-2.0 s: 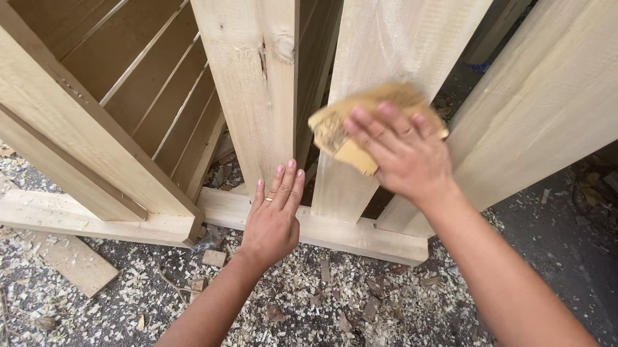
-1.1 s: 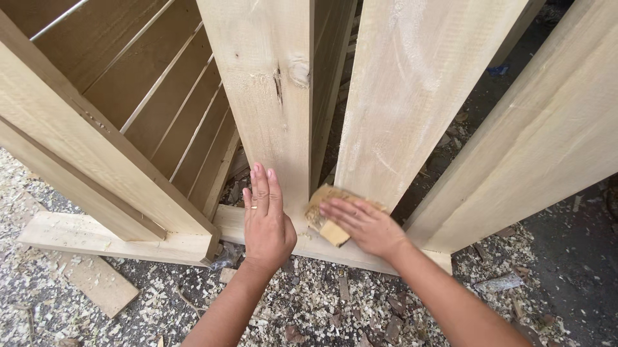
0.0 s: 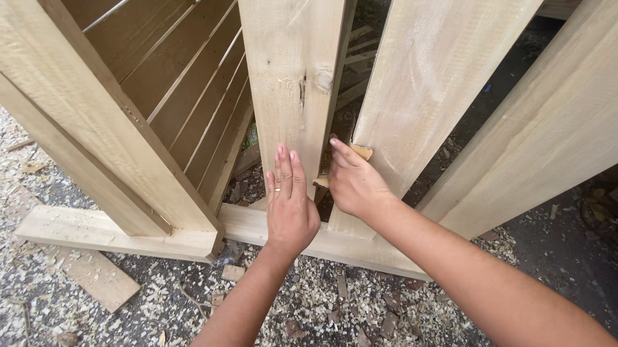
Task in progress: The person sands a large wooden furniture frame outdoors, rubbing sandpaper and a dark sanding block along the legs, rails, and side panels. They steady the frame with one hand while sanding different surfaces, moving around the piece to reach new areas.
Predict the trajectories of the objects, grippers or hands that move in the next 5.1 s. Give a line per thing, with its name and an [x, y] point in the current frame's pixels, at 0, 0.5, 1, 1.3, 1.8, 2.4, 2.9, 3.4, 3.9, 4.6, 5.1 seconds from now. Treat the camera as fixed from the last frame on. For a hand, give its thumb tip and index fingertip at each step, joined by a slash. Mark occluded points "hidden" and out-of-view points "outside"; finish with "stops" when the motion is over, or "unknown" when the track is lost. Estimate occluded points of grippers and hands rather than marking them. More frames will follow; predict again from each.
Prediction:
sandpaper sheet with tan backing and dark grit: [344, 164] [356, 162] [345, 227] [415, 117] [393, 209] [399, 183] [381, 198] [368, 214] [365, 233] [371, 220] [387, 233]
left hand: [302, 197]/[291, 153] [300, 199]/[296, 152] [279, 206]/[279, 158] [316, 205]/[329, 171] [353, 156]/[342, 144] [348, 158]/[338, 144] [349, 157]/[338, 142] [351, 157]/[341, 149] [339, 166]/[333, 160] [339, 176]/[329, 168] [332, 192]/[321, 179]
right hand: [341, 189]/[342, 162] [354, 184]/[328, 157] [346, 241]/[320, 227] [391, 154]/[383, 131] [376, 212]/[390, 195] [388, 179]/[405, 155] [371, 195]/[394, 176] [349, 229]/[375, 205] [351, 243]/[356, 222] [362, 238]/[375, 210] [377, 252]/[373, 242]

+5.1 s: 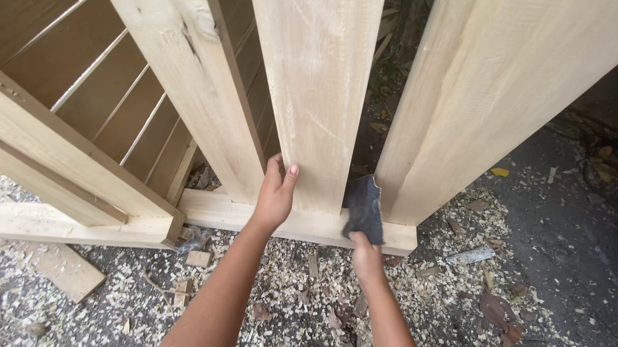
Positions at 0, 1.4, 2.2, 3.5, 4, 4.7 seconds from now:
sandpaper sheet with tan backing and dark grit: [363, 210] [421, 245] [326, 246] [295, 227] [251, 216] [284, 225]
left hand: [295, 169]/[287, 157] [364, 281]/[387, 257] [255, 242]/[270, 216] [223, 249]/[231, 217] [208, 239]/[193, 204] [200, 244]/[191, 211]
right hand: [352, 230]/[350, 221] [415, 257]/[426, 238] [313, 255]/[304, 228] [305, 240]/[270, 223] [247, 227]/[232, 210] [280, 242]/[259, 216]

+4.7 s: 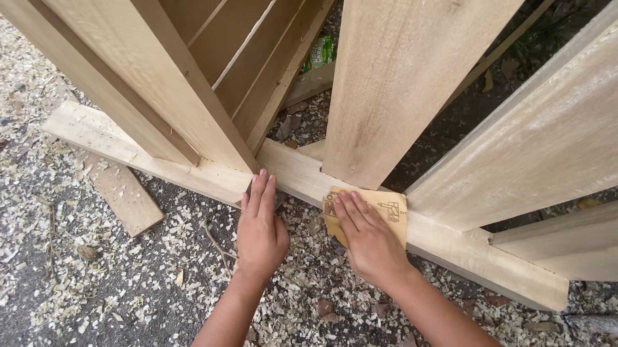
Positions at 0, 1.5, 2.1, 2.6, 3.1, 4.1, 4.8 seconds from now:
sandpaper sheet with tan backing and dark grit: [367, 218] [348, 206] [353, 206] [324, 195] [384, 228] [432, 255] [465, 278]
left hand: [271, 217]/[270, 176] [276, 207]/[290, 168] [276, 212]/[294, 172] [277, 220]/[294, 172] [280, 223]/[295, 169] [307, 241]/[326, 189] [294, 233]/[326, 188]
right hand: [357, 236]/[339, 198] [338, 219]/[320, 184] [337, 225]/[325, 188] [313, 214]/[301, 176] [351, 240]/[358, 194] [384, 254]/[406, 214] [413, 273]/[434, 232]

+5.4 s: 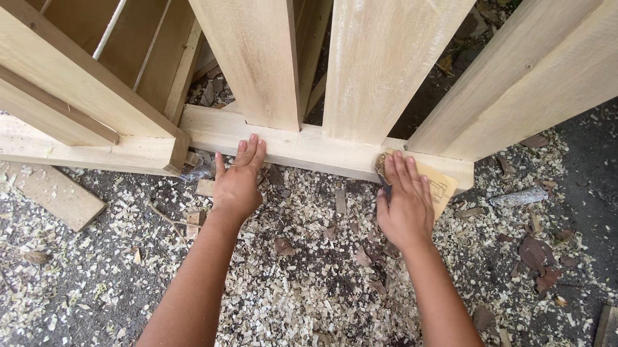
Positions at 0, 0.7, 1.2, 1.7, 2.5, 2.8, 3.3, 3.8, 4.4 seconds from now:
sandpaper sheet with tan backing and dark grit: [416, 183] [403, 186] [363, 170] [381, 180] [315, 159] [399, 174] [305, 158] [325, 171] [390, 183]
left hand: [243, 188]/[263, 140] [246, 190]/[264, 141] [246, 188]/[264, 140] [256, 188]/[263, 140] [250, 176]/[252, 136] [245, 176]/[250, 137] [244, 180]/[249, 139] stops
right hand: [375, 184]/[383, 151] [367, 184]/[372, 155] [332, 173]/[332, 147] [342, 170]/[353, 146] [294, 161]/[289, 138] [367, 170]/[363, 154] [281, 159]/[274, 146] [294, 165]/[297, 150] [362, 170]/[367, 155]

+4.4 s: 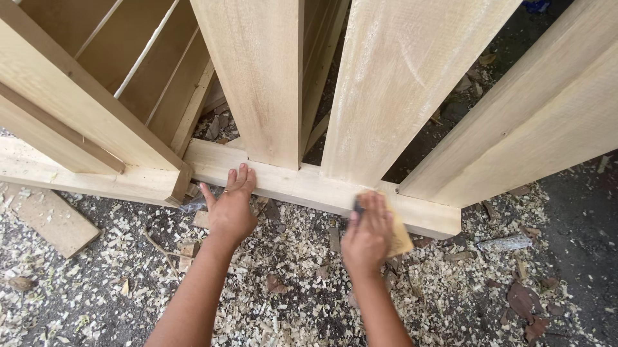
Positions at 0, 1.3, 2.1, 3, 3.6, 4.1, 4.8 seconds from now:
sandpaper sheet with tan backing and dark grit: [382, 225] [398, 223] [441, 242] [436, 246] [441, 243] [435, 246] [399, 221]
left hand: [239, 213]/[251, 171] [328, 225]/[346, 198] [396, 237]/[399, 214] [395, 233]/[402, 210] [394, 229]/[401, 212] [376, 218]/[388, 211] [274, 199]/[284, 178]
right hand: [357, 210]/[362, 196] [374, 228]/[372, 214] [444, 233]/[426, 234] [437, 234]/[426, 233] [449, 232]/[432, 229] [436, 250]/[435, 235] [368, 227]/[363, 204]

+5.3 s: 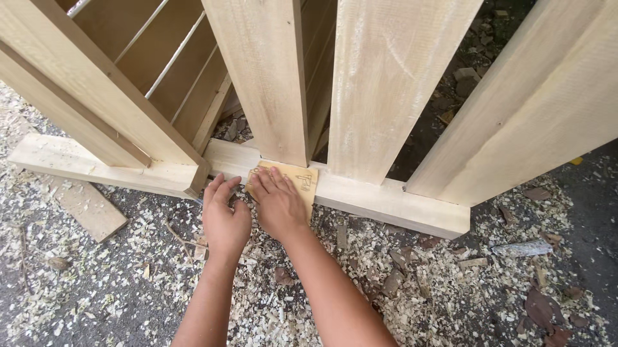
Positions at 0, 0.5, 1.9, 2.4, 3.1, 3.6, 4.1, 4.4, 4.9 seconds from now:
sandpaper sheet with tan backing and dark grit: [285, 188] [400, 218] [485, 198] [515, 183] hidden hidden hidden hidden hidden
left hand: [237, 204]/[237, 179] [259, 212]/[261, 184] [452, 138]/[475, 107] [462, 47]/outside unknown
right hand: [265, 201]/[258, 175] [378, 238]/[360, 204] [508, 191]/[480, 192] [509, 176]/[479, 170] unknown

